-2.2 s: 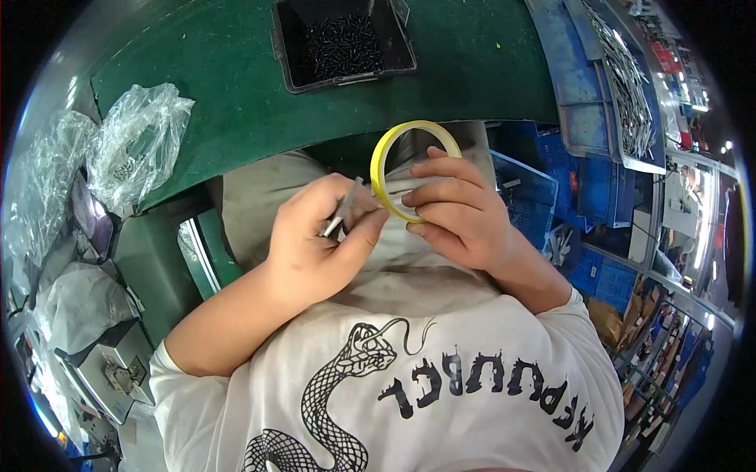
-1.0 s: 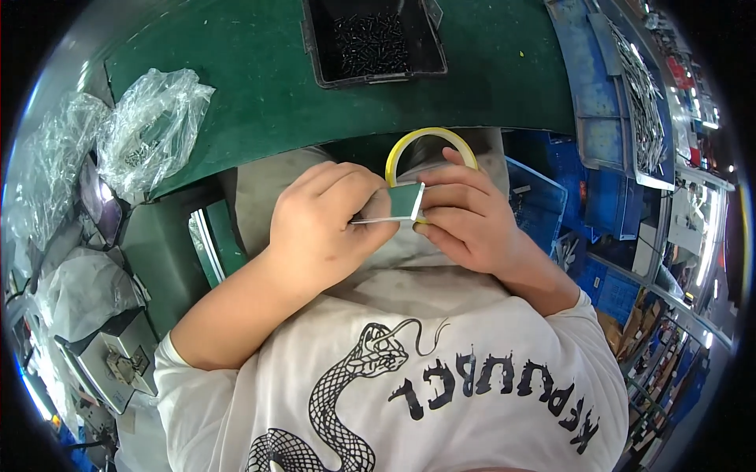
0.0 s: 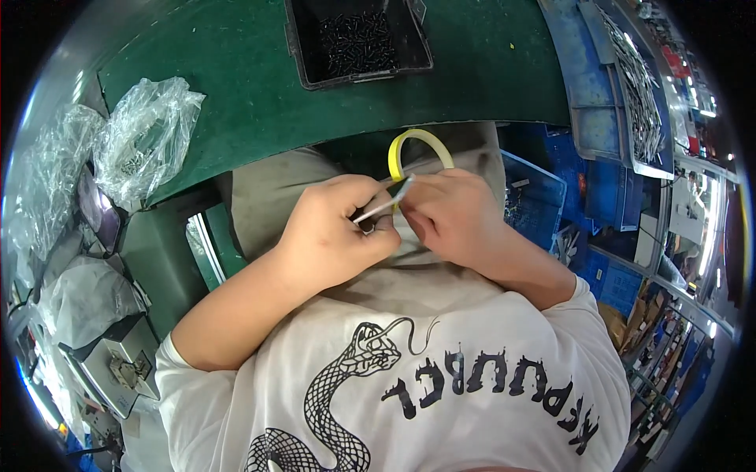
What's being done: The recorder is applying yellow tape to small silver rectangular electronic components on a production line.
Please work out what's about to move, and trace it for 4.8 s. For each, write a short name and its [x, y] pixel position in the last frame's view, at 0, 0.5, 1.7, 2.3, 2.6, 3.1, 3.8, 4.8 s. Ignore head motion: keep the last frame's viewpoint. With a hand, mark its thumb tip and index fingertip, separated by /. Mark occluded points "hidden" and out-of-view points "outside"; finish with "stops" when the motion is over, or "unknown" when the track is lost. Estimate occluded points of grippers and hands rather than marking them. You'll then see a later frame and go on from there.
yellow tape roll: [422, 165] [435, 183] [437, 183] [421, 155] [417, 154] [419, 158] stops
flat silver rectangular component: [385, 202] [368, 190] [369, 193] [362, 175] [354, 180] stops
left hand: [378, 226]/[375, 218] [372, 183]/[382, 187] [383, 202]/[369, 201] [368, 180]/[370, 159] [363, 176]/[374, 170] [361, 176]/[375, 177] [370, 192]/[360, 150] [375, 198]/[353, 140]
right hand: [411, 210]/[389, 192] [414, 185]/[417, 182] [408, 182]/[412, 182] [421, 189]/[407, 161] [417, 185]/[405, 159] [415, 186]/[401, 159] stops

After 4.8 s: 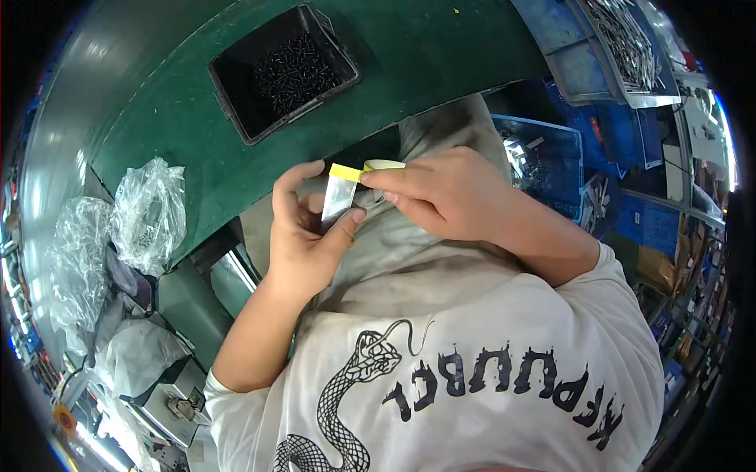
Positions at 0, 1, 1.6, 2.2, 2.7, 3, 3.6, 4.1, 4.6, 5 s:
yellow tape roll: [389, 168] [388, 171] [388, 173] [390, 170] [395, 161] [400, 159] [402, 159] [398, 163] [400, 154] [401, 153]
left hand: [359, 214]/[321, 166] [354, 212]/[342, 183] [352, 214]/[340, 192] [353, 212]/[330, 193] [333, 197]/[333, 170] [323, 194]/[333, 173] [330, 197]/[339, 185] [340, 196]/[329, 178] [318, 188]/[340, 191] [320, 191]/[342, 194]

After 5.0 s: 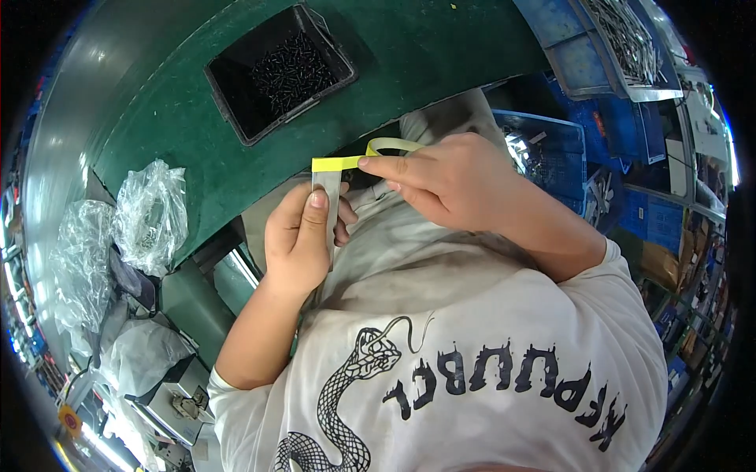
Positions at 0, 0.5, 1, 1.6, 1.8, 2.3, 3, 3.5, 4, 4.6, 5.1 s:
yellow tape roll: [399, 151] [391, 151] [392, 49] [397, 40] [407, 38] stops
flat silver rectangular component: [327, 212] [329, 220] [315, 155] [315, 101] [312, 143] [351, 159] [384, 239] [536, 157] hidden hidden hidden
left hand: [319, 191]/[342, 193] [306, 177]/[340, 184] [292, 66]/[307, 79] [283, 43]/[298, 58] [287, 88]/[306, 78] [348, 117]/[351, 102] [406, 184]/[388, 125] [384, 203]/[336, 112] [348, 207]/[342, 195] [355, 211]/[342, 198] [353, 203]/[338, 190]
right hand: [399, 187]/[368, 165] [396, 189]/[360, 168] [389, 86]/[349, 61] [393, 69]/[372, 56] [403, 73]/[385, 46] [376, 98]/[367, 102] [396, 142]/[399, 135] [543, 160]/[542, 156] [606, 1]/[608, 3] outside outside

